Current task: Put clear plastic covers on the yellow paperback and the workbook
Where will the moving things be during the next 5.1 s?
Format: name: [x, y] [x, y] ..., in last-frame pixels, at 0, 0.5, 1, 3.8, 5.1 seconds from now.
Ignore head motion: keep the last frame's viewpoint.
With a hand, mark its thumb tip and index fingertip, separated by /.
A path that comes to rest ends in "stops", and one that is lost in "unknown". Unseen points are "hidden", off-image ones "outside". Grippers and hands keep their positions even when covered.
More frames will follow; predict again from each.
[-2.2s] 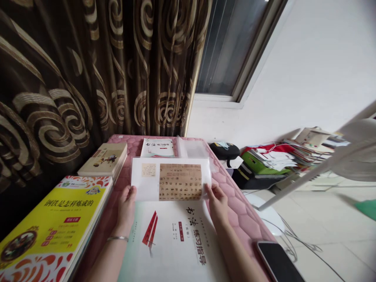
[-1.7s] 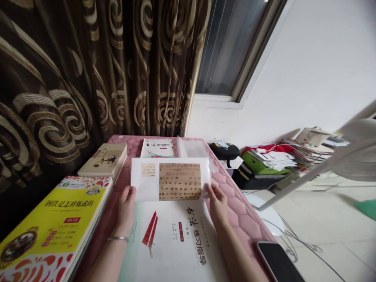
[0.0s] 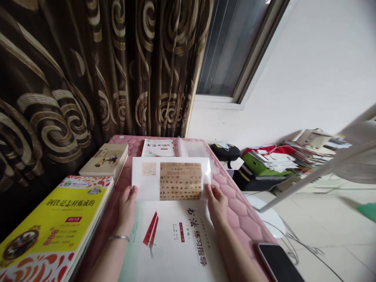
white and green calligraphy workbook with clear cover: [172, 215] [171, 217] [171, 217] [168, 234] [168, 233]
left hand: [138, 186]/[138, 190] [139, 186]/[138, 189] [140, 181]/[141, 185] [164, 219]/[165, 203] [175, 205]/[173, 191]
right hand: [207, 185]/[204, 188] [206, 184]/[203, 191] [199, 179]/[199, 186] [192, 196]/[193, 188] [184, 223]/[188, 207]

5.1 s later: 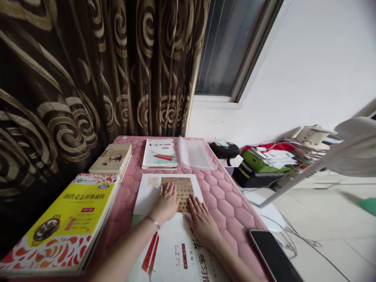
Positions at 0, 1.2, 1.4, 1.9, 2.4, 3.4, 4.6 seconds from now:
left hand: [175, 198]/[174, 186] [162, 185]/[163, 175] [165, 185]/[163, 175] [173, 185]/[170, 176] [162, 183]/[161, 174] [156, 182]/[154, 174] [156, 184]/[155, 175]
right hand: [184, 214]/[188, 200] [162, 182]/[166, 174] [175, 181]/[179, 173] [185, 182]/[190, 174] [185, 182]/[190, 174] [178, 181]/[183, 173] [178, 182]/[181, 173]

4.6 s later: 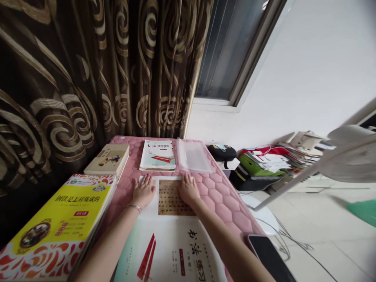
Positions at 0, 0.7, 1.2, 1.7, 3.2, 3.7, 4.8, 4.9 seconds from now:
left hand: [153, 186]/[153, 177] [153, 186]/[153, 176] [144, 203]/[142, 192] [141, 205]/[142, 194] stops
right hand: [176, 185]/[180, 175] [185, 186]/[189, 177] [184, 186]/[188, 178] unknown

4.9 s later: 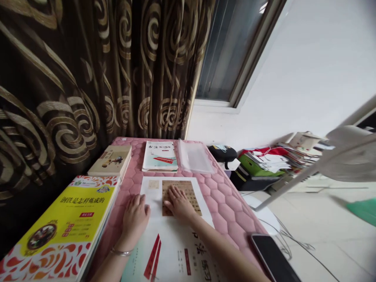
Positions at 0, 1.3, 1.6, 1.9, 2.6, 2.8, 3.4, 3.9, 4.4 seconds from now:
left hand: [145, 205]/[145, 196] [202, 206]/[199, 194] [202, 207]/[200, 195] [202, 207]/[199, 195] [202, 207]/[200, 195] [202, 207]/[199, 195] [203, 207]/[199, 195] [202, 205]/[199, 194] [167, 187]/[166, 178]
right hand: [164, 201]/[167, 190] [200, 191]/[203, 189] [196, 178]/[203, 178] [198, 181]/[204, 180] [195, 176]/[203, 177] [196, 176]/[203, 177] [198, 187]/[205, 185] [197, 176]/[204, 178] [197, 175]/[203, 177]

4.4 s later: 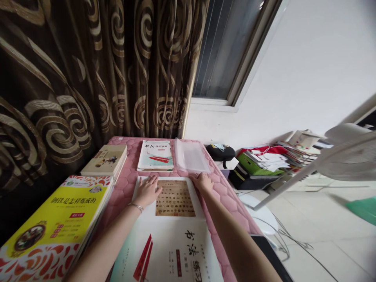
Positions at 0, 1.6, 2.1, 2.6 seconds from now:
white and green calligraphy workbook with clear cover: [167, 226] [168, 226] [169, 224] [177, 230]
left hand: [161, 187]/[161, 178] [161, 179]/[162, 180] [163, 177]/[160, 172] [136, 199]/[133, 198]

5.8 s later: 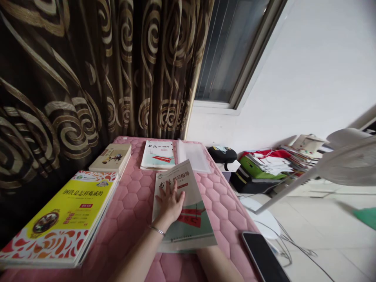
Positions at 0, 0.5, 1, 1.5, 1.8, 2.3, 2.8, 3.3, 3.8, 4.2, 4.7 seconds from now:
white and green calligraphy workbook with clear cover: [180, 210] [181, 209] [180, 210] [180, 210] [170, 207] stops
left hand: [183, 192]/[175, 181] [188, 199]/[179, 185] [175, 201]/[169, 188] [154, 197]/[159, 189] [146, 194]/[151, 188] [144, 196]/[149, 190] [144, 197]/[149, 191] [144, 198]/[149, 190] [176, 199]/[178, 189] [156, 197]/[156, 186] [155, 198]/[155, 187]

